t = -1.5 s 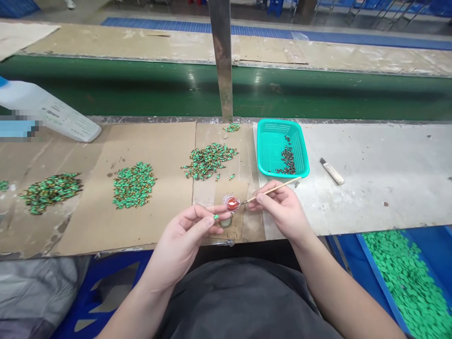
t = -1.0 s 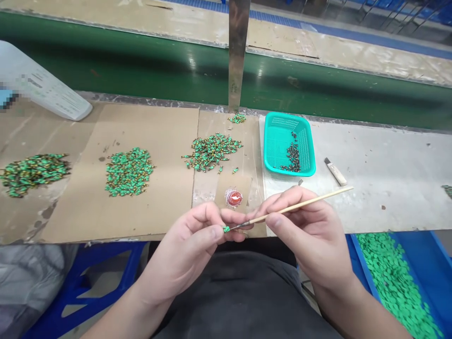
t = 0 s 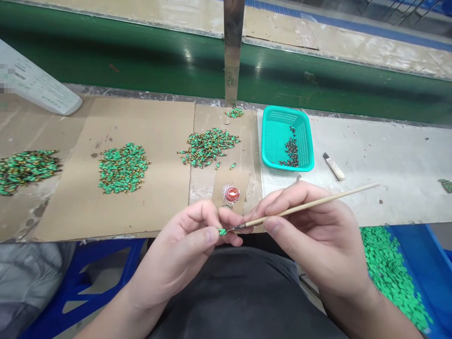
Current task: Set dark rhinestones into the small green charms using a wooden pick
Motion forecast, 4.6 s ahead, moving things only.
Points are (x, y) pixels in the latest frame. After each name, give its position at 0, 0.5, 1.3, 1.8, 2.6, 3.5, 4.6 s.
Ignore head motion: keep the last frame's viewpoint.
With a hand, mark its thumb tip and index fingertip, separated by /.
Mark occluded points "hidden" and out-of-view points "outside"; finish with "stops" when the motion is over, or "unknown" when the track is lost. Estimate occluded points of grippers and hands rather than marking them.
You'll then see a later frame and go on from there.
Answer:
wooden pick: (304, 207) (306, 208) (308, 208) (318, 203) (287, 147) (312, 208) (304, 245)
small green charm: (222, 232) (223, 235) (223, 236) (224, 231) (202, 209) (234, 219) (247, 233)
left hand: (228, 227)/(222, 235) (228, 231)/(222, 238) (229, 234)/(224, 240) (227, 228)/(223, 235) (208, 208)/(198, 211) (240, 218)/(237, 227) (250, 231)/(239, 242)
right hand: (261, 219)/(268, 220) (263, 221)/(271, 221) (260, 222)/(269, 225) (274, 212)/(286, 217) (277, 152)/(279, 146) (261, 227)/(275, 219) (252, 233)/(253, 244)

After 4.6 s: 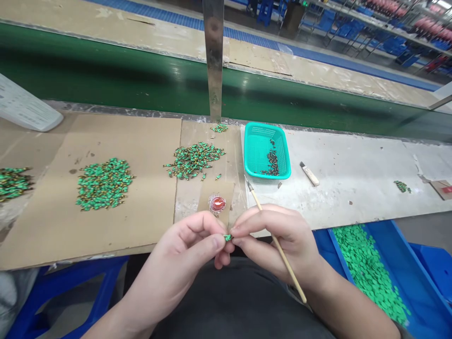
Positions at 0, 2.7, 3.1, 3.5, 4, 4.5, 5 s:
wooden pick: (277, 243) (279, 265) (293, 312) outside (266, 310) (259, 261) (294, 221)
small green charm: (228, 237) (228, 248) (220, 302) (233, 316) (211, 293) (216, 242) hidden
left hand: (230, 235)/(222, 247) (218, 266)/(202, 275) (208, 304)/(209, 318) (213, 319)/outside (203, 302)/(202, 313) (210, 242)/(211, 252) (183, 154)/(180, 147)
right hand: (234, 237)/(234, 245) (214, 255)/(221, 268) (224, 303)/(221, 322) (233, 310)/outside (218, 289)/(210, 313) (226, 240)/(219, 254) (278, 200)/(263, 209)

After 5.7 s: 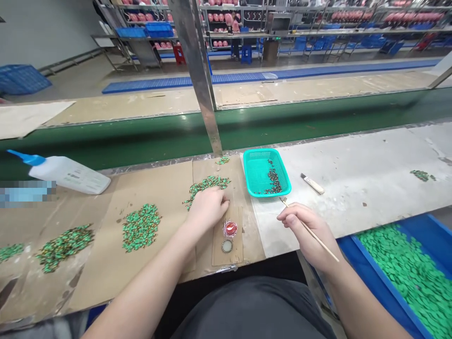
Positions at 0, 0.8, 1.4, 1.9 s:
wooden pick: (310, 231) (289, 232) stops
small green charm: (222, 210) (204, 222) (208, 223) (214, 223)
left hand: (233, 197)/(230, 190) (210, 225)/(208, 217) (219, 229)/(210, 218) (224, 227)/(211, 224)
right hand: (284, 213)/(278, 224) (261, 220)/(262, 232) stops

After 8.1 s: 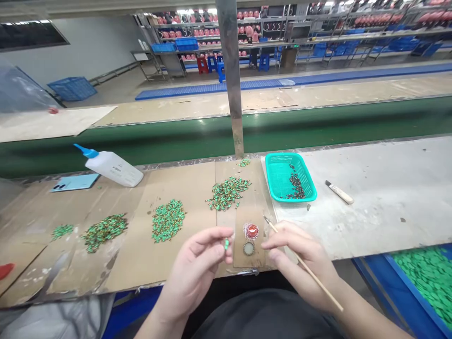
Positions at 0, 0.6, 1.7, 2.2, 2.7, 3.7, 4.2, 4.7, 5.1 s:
wooden pick: (303, 264) (286, 258) (288, 219) (287, 213) (284, 218) (286, 219) (294, 235) (297, 241) (301, 244)
small green charm: (227, 245) (247, 250) (235, 245) (235, 245) (236, 245) (237, 244) (249, 258) (250, 263) (250, 266)
left hand: (227, 241)/(231, 235) (246, 248)/(243, 257) (236, 243)/(234, 254) (236, 244)/(233, 255) (235, 242)/(234, 254) (239, 240)/(237, 251) (250, 253)/(249, 263) (249, 259)/(248, 270) (250, 260)/(249, 271)
right hand: (269, 250)/(262, 253) (255, 246)/(249, 250) (274, 217)/(276, 223) (274, 217)/(275, 220) (273, 217)/(277, 222) (274, 218)/(278, 224) (280, 239)/(285, 241) (279, 249)/(283, 248) (279, 254)/(281, 252)

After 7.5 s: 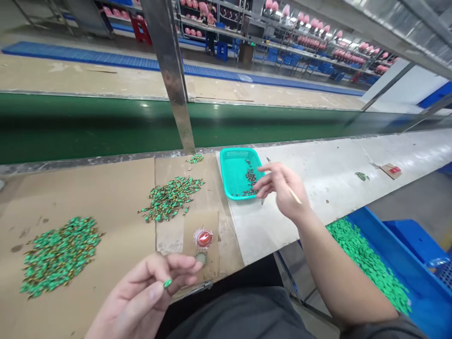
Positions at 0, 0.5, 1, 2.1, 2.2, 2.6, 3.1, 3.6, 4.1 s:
wooden pick: (285, 183) (243, 184) (258, 169) (248, 272) (247, 272) (245, 276) (250, 278) (250, 285) (253, 281)
small green charm: (167, 282) (168, 281) (168, 280) (201, 288) (201, 289) (202, 288) (202, 292) (203, 299) (206, 297)
right hand: (270, 169)/(250, 180) (238, 196)/(237, 190) (241, 175)/(241, 177) (209, 283)/(205, 297) (208, 284)/(205, 298) (213, 284)/(194, 310) (208, 290)/(201, 299) (207, 301)/(198, 319) (210, 297)/(203, 313)

